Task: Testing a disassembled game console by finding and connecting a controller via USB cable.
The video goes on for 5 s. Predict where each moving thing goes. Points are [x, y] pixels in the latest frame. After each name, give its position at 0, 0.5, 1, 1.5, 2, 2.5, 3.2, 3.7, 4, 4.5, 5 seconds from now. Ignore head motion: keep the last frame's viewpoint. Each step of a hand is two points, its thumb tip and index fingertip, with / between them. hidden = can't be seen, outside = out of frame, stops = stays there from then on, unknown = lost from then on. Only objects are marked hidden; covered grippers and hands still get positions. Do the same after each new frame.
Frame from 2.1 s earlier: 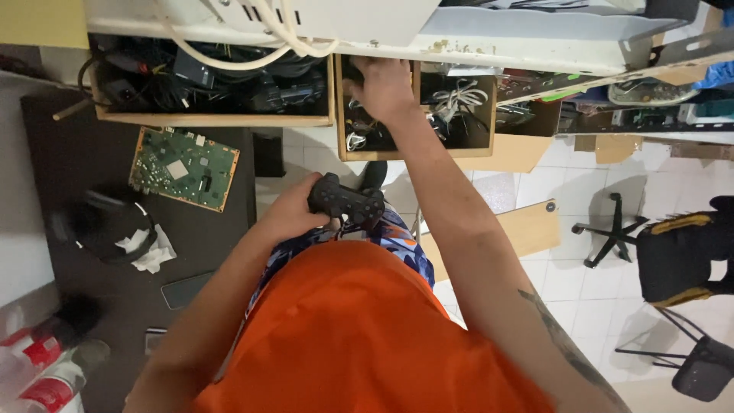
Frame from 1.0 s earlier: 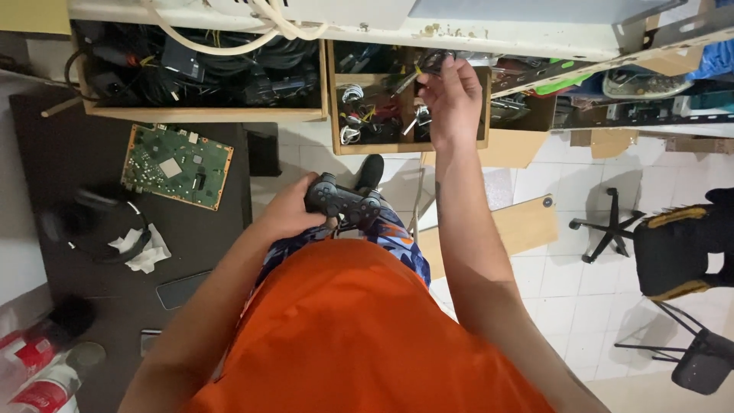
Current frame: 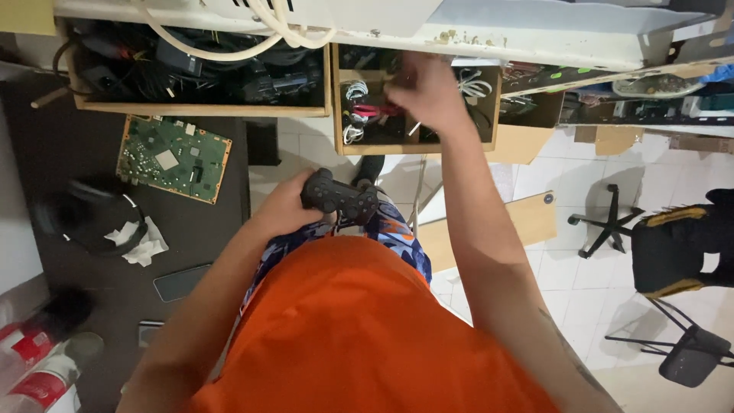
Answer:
black game controller: [341, 197] [343, 193] [341, 193] [344, 193] [345, 199] [359, 228] [421, 329] outside outside [532, 400] outside
black USB cable: hidden hidden [392, 120] [390, 125] [384, 136] [345, 174] [442, 290] [489, 409] [484, 407] [566, 395] outside
tan rubber band: hidden hidden hidden [405, 126] [399, 138] [357, 181] [446, 299] outside outside outside outside
left hand: [323, 212]/[324, 182] [325, 211]/[324, 178] [327, 209]/[324, 175] [326, 208]/[325, 175] [341, 220]/[329, 194] [356, 182]/[340, 197] [450, 297]/[409, 295] [486, 409]/[455, 395] [485, 406]/[461, 396] [573, 395]/[563, 395] outside
right hand: [384, 99]/[394, 90] [379, 128]/[386, 124] [400, 117]/[403, 120] [421, 121]/[422, 133] [412, 134]/[410, 143] [372, 192]/[369, 180] [449, 312]/[452, 310] outside outside outside outside

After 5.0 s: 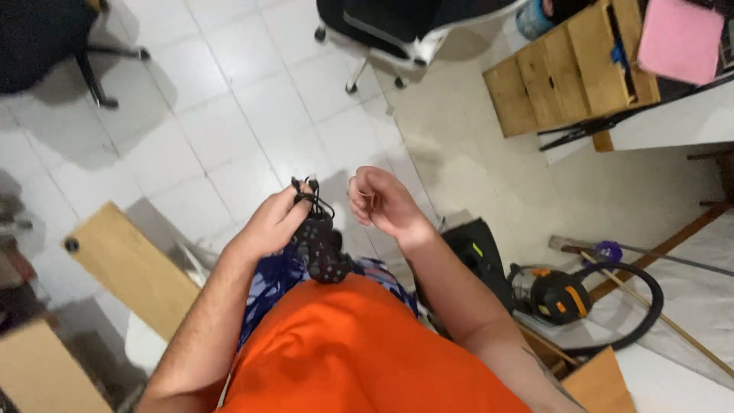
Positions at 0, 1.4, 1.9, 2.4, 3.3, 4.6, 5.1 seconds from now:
black game controller: [321, 247] outside outside outside outside outside outside
black USB cable: [311, 197] outside outside outside outside outside outside
tan rubber band: [367, 197] outside hidden hidden hidden hidden hidden
left hand: [306, 200]/[312, 203] outside outside outside outside outside unknown
right hand: [367, 172]/[370, 194] outside outside outside outside outside outside

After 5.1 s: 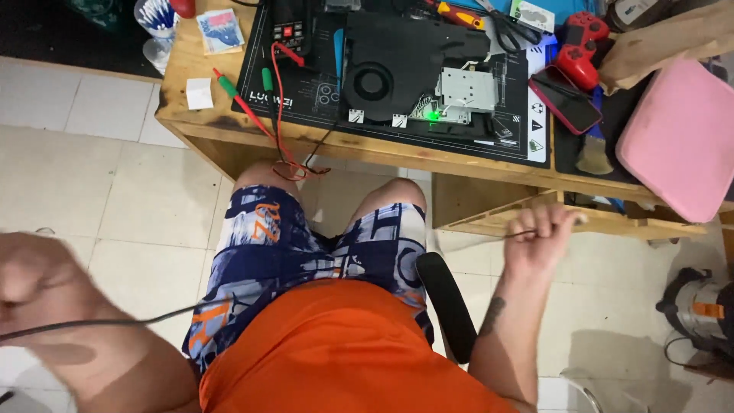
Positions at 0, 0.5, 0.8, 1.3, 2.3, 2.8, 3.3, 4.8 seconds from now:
black game controller: [177, 278] [219, 256] [237, 247] [313, 200] [314, 171] [320, 163] [328, 160] [333, 170]
black USB cable: [281, 287] [275, 261] [334, 212] [360, 184] [360, 195] [364, 176] [360, 182] [358, 183]
disassembled game console: [420, 72] [420, 72] [420, 72] [420, 72] [420, 72] [419, 110] [420, 112] [419, 119]
right hand: [584, 215]/[555, 228] [509, 207]/[494, 210] [392, 166]/[386, 174] [384, 153]/[383, 166] [391, 146]/[392, 156] [389, 147]/[393, 150] [378, 149]/[382, 151] [377, 124]/[381, 141]

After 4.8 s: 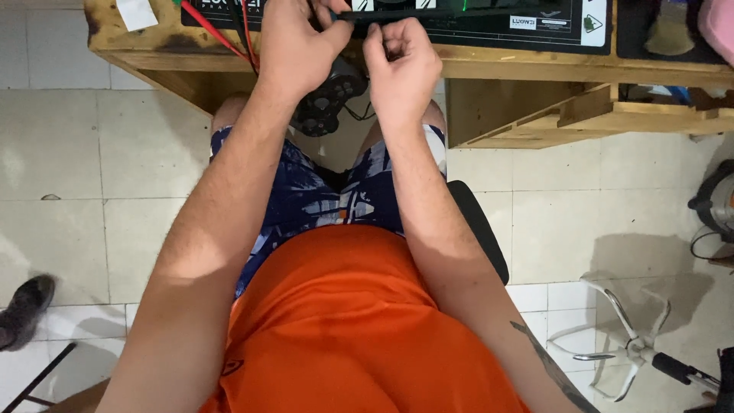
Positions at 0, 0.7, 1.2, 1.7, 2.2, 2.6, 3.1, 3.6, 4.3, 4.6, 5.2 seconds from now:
black game controller: [328, 98] [335, 140] [325, 163] [329, 184] [346, 178] [362, 184] [323, 126] [327, 135] [323, 139] [324, 141] [337, 129]
black USB cable: [361, 110] [376, 73] [370, 75] [378, 89] [363, 91] [384, 96] [374, 109] [374, 114] [372, 114] [374, 115] [374, 103]
disassembled game console: [434, 8] outside stops
left hand: [342, 17]/[341, 9] [339, 101]/[331, 72] [344, 142]/[344, 125] [325, 122]/[329, 134] [358, 120]/[357, 153] [387, 182]/[380, 170] [316, 98]/[336, 94] [324, 111]/[327, 86] [321, 114]/[319, 89] [327, 119]/[319, 90] [330, 144]/[323, 95]
right hand: [376, 26]/[384, 49] [349, 104]/[350, 87] [357, 102]/[344, 103] [379, 121]/[367, 122] [373, 127]/[363, 129] [384, 127]/[380, 133] [362, 151]/[358, 144] [354, 143]/[357, 158] [352, 151]/[356, 146] [356, 152]/[355, 145] [363, 133]/[365, 132]

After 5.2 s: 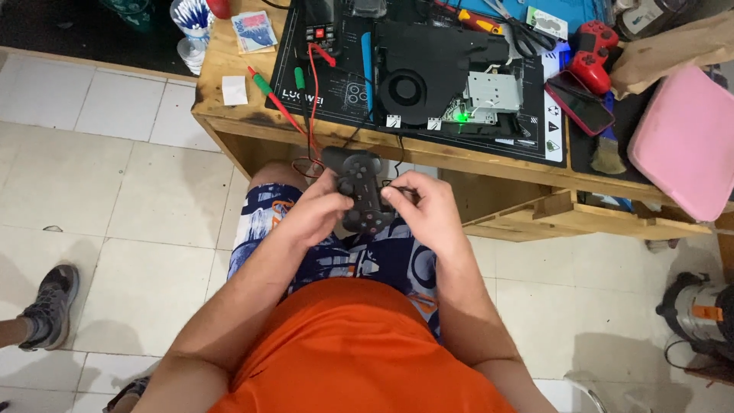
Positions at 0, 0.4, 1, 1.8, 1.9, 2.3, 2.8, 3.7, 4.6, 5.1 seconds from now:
black game controller: [359, 190] [356, 195] [357, 196] [342, 184] [342, 184] [344, 183] [343, 184] [343, 184] [342, 173] [345, 177]
left hand: [352, 201]/[351, 163] [354, 205]/[352, 167] [355, 208]/[355, 173] [347, 194]/[343, 160] [348, 193]/[344, 160] [350, 193]/[347, 160] [347, 194]/[344, 160] [349, 194]/[346, 161] [347, 175]/[331, 171] [353, 177]/[334, 173]
right hand: [386, 191]/[388, 191] [382, 188]/[384, 194] [380, 192]/[384, 194] [429, 185]/[426, 209] [423, 189]/[423, 214] [413, 193]/[417, 217] [411, 192]/[415, 215] [411, 192]/[417, 216] [364, 208]/[386, 220] [368, 212]/[384, 213]

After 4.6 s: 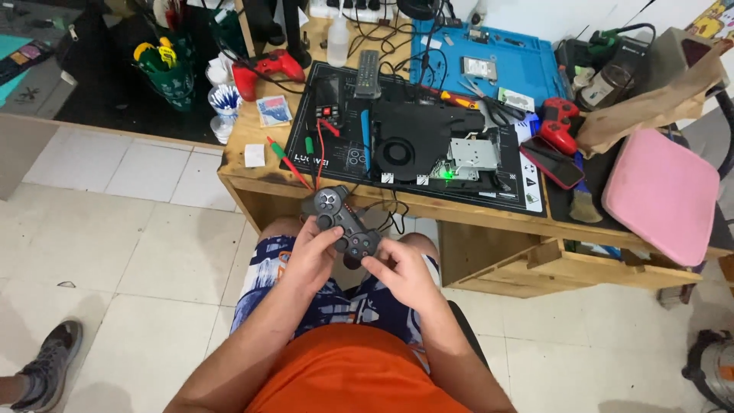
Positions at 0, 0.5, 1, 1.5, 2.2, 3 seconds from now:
black game controller: [343, 224] [345, 227] [346, 225] [347, 231] [344, 235] [340, 173]
left hand: [347, 225]/[333, 222] [353, 227]/[335, 223] [352, 231]/[338, 225] [353, 233]/[342, 224] [343, 243]/[335, 213] [343, 174]/[342, 159]
right hand: [363, 255]/[383, 267] [367, 260]/[381, 261] [432, 227]/[430, 226] [422, 231]/[421, 229] [415, 231]/[414, 231] [473, 250]/[472, 250]

